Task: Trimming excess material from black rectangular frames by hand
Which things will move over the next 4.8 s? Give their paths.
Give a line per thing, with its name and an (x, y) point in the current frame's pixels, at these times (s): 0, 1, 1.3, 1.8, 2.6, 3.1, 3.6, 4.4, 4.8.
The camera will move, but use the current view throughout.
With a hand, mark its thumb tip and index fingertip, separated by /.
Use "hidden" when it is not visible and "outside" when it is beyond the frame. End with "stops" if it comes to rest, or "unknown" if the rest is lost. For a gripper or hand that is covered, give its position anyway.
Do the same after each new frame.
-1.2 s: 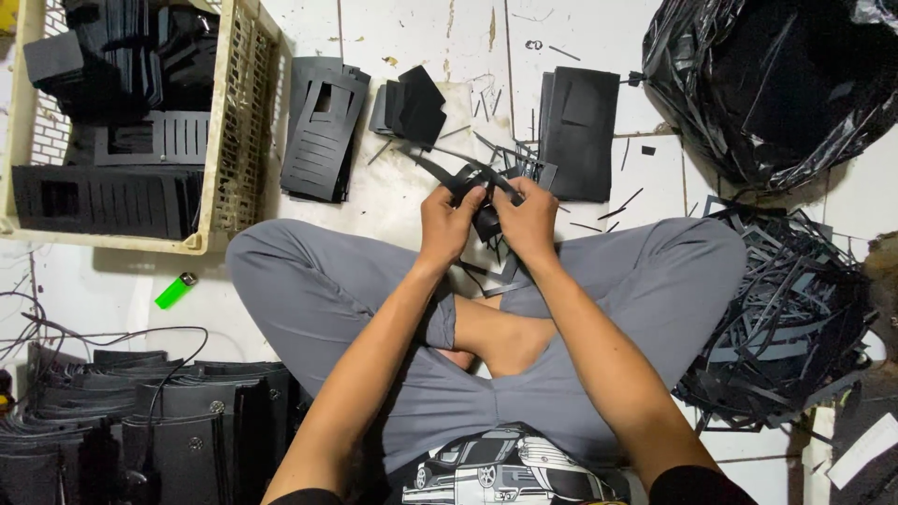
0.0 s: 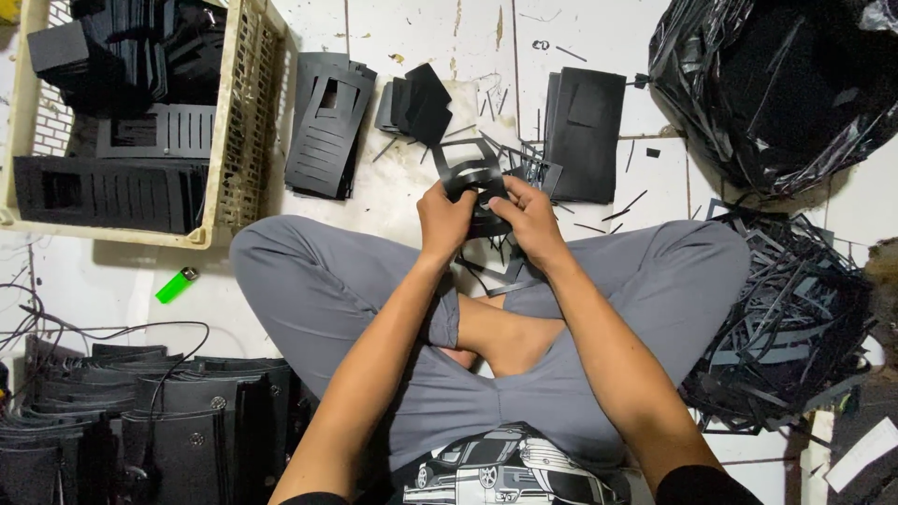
left hand: (468, 189)/(465, 188) (475, 195)/(468, 184) (468, 193)/(460, 187) (477, 186)/(474, 189) (491, 191)/(488, 197) (488, 193)/(485, 194) (477, 181)/(477, 183) (483, 188)/(476, 181) (484, 187)/(475, 181)
right hand: (493, 202)/(486, 184) (485, 209)/(490, 199) (520, 184)/(518, 182) (494, 199)/(497, 192) (514, 194)/(510, 198) (509, 193)/(504, 192) (507, 186)/(495, 191) (492, 200)/(495, 195) (505, 198)/(500, 193)

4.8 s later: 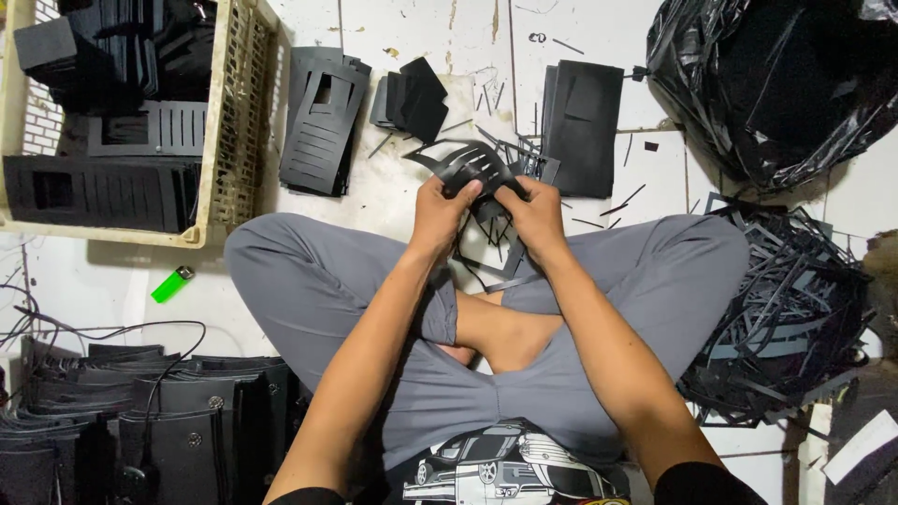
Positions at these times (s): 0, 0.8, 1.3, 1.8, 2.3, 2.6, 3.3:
black slotted rectangular frame: (473, 170) (474, 168) (468, 168) (468, 166) (460, 163) (468, 168) (421, 183)
left hand: (480, 183)/(471, 177) (482, 188)/(472, 181) (474, 180)/(469, 180) (478, 182)/(468, 181) (465, 177)/(463, 177) (470, 179)/(462, 173) (390, 183)/(381, 140)
right hand: (502, 194)/(497, 189) (493, 191)/(494, 193) (497, 191)/(494, 186) (496, 188)/(500, 177) (483, 187)/(481, 184) (543, 171)/(534, 169) (448, 204)/(462, 153)

